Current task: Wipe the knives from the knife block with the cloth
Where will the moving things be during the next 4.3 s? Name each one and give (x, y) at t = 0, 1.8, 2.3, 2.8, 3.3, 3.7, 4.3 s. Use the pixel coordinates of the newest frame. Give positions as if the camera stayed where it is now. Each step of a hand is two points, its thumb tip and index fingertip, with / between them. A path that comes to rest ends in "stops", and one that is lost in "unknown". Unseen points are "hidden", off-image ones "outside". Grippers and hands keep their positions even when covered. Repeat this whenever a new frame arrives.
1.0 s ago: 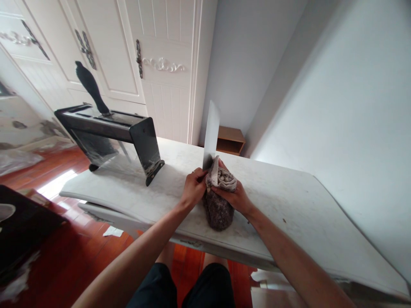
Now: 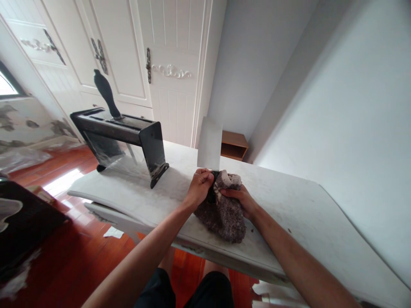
cleaver with black handle: (209, 156) (248, 162) (256, 166) (264, 184) (268, 186) (257, 175) (241, 159)
brown patterned cloth: (224, 210) hidden hidden (236, 204) (231, 209) stops
left hand: (213, 175)/(217, 176) (222, 188)/(226, 178) (220, 187)/(227, 179) (217, 188)/(229, 183) (214, 188)/(226, 182) (207, 189)/(220, 178) (204, 180)/(210, 176)

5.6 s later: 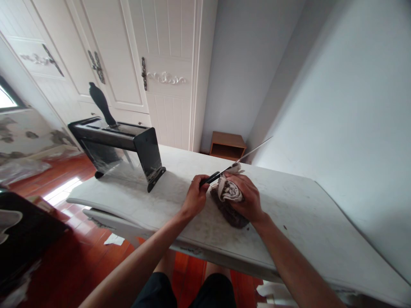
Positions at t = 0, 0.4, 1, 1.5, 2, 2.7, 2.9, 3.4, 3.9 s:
cleaver with black handle: (236, 162) (247, 169) (244, 167) (217, 157) (222, 160) (227, 162) (221, 159) (221, 156) (218, 157)
brown patterned cloth: (230, 198) (229, 199) (231, 201) (233, 191) (225, 188) (230, 197) (230, 198) (239, 199) (241, 192)
left hand: (206, 185)/(209, 179) (207, 187)/(211, 180) (211, 196)/(214, 183) (201, 186)/(203, 177) (200, 188)/(206, 178) (200, 188)/(206, 175) (200, 185)/(203, 175) (202, 184)/(203, 175) (205, 177)/(207, 183)
right hand: (225, 193)/(225, 179) (226, 191)/(223, 178) (229, 190)/(230, 189) (243, 176)/(246, 171) (226, 189)/(225, 175) (230, 195)/(224, 185) (229, 195)/(223, 188) (248, 177)/(246, 179) (251, 175)/(248, 179)

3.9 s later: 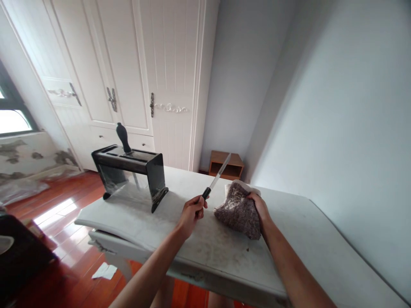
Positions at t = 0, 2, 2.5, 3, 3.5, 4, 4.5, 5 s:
cleaver with black handle: (216, 178) (77, 109) (88, 117) (96, 129) (124, 152) (134, 155) (135, 150) (135, 150)
brown patterned cloth: (239, 211) (238, 214) (240, 216) (240, 217) (240, 217) (242, 218) (239, 215) (232, 217)
left hand: (205, 197)/(207, 202) (53, 57)/(39, 43) (86, 69)/(67, 78) (125, 120)/(116, 102) (140, 155)/(127, 146) (150, 153)/(141, 152) (141, 124)/(143, 131) (126, 136)/(119, 128)
right hand: (248, 194)/(245, 198) (247, 203)/(246, 202) stops

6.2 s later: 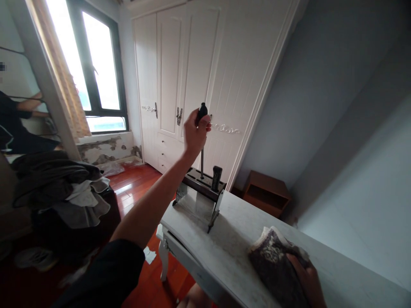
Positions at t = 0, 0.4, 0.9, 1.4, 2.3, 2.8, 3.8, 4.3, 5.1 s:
brown patterned cloth: (256, 257) (245, 252) (235, 253) (251, 265) (279, 275) (275, 258) (290, 263) (289, 260) (283, 266)
honing steel with black handle: (202, 135) (217, 142) (252, 181) (299, 231) (298, 218) (276, 228) (311, 252) (309, 249) (291, 229)
left hand: (207, 115)/(209, 112) (221, 130)/(221, 114) (255, 186)/(260, 160) (297, 226)/(297, 206) (291, 205)/(275, 196) (255, 212)/(249, 218) (289, 254)/(282, 253) (275, 242)/(277, 238) (275, 239)/(266, 244)

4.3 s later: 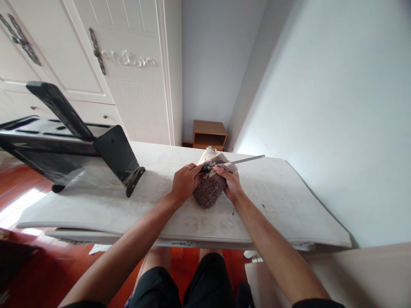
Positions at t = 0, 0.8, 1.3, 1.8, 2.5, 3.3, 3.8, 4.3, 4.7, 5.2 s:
brown patterned cloth: (211, 181) (208, 188) (213, 188) (210, 188) (209, 191) (210, 189) (209, 191) (208, 192) stops
honing steel with black handle: (225, 164) (208, 153) (211, 158) (215, 158) (219, 160) (220, 160) (222, 164) (224, 164) (218, 158) (221, 162)
left hand: (202, 173)/(205, 169) (199, 170)/(193, 178) (202, 172)/(196, 180) (204, 173)/(199, 181) (200, 174)/(200, 174) (200, 177)/(203, 172) (199, 177)/(198, 174) (198, 178)/(201, 177) (202, 174)/(199, 174) (199, 175)/(202, 175)
right hand: (215, 169)/(218, 164) (210, 178)/(212, 167) (220, 174)/(221, 165) (211, 178)/(212, 164) (210, 183)/(204, 173) (213, 178)/(211, 170) (212, 180)/(208, 173) (211, 182)/(207, 173) (212, 182)/(208, 171) (213, 180)/(210, 169)

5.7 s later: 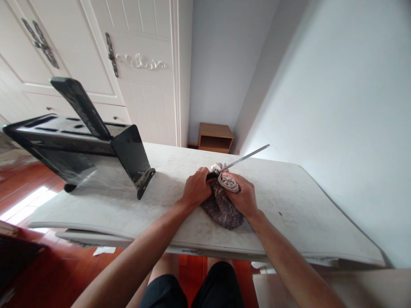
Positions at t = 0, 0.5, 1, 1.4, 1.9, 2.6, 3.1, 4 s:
brown patterned cloth: (223, 200) (223, 201) (222, 202) (221, 201) (231, 182) (224, 188) (225, 185) (229, 184)
honing steel with black handle: (230, 165) (234, 168) (234, 169) (231, 164) (234, 164) (238, 171) (238, 169) (233, 175)
left hand: (209, 179)/(210, 178) (206, 179)/(208, 178) (204, 176)/(208, 176) (207, 174)/(208, 173) (215, 176)/(214, 173) (218, 182)/(221, 182) (220, 179)/(219, 174) (220, 176)/(212, 190)
right hand: (226, 185)/(222, 175) (225, 189)/(220, 178) (223, 186)/(222, 177) (226, 181)/(230, 173) (250, 164)/(240, 164) (225, 179)/(225, 174) (230, 174)/(231, 169) (236, 173)/(237, 168)

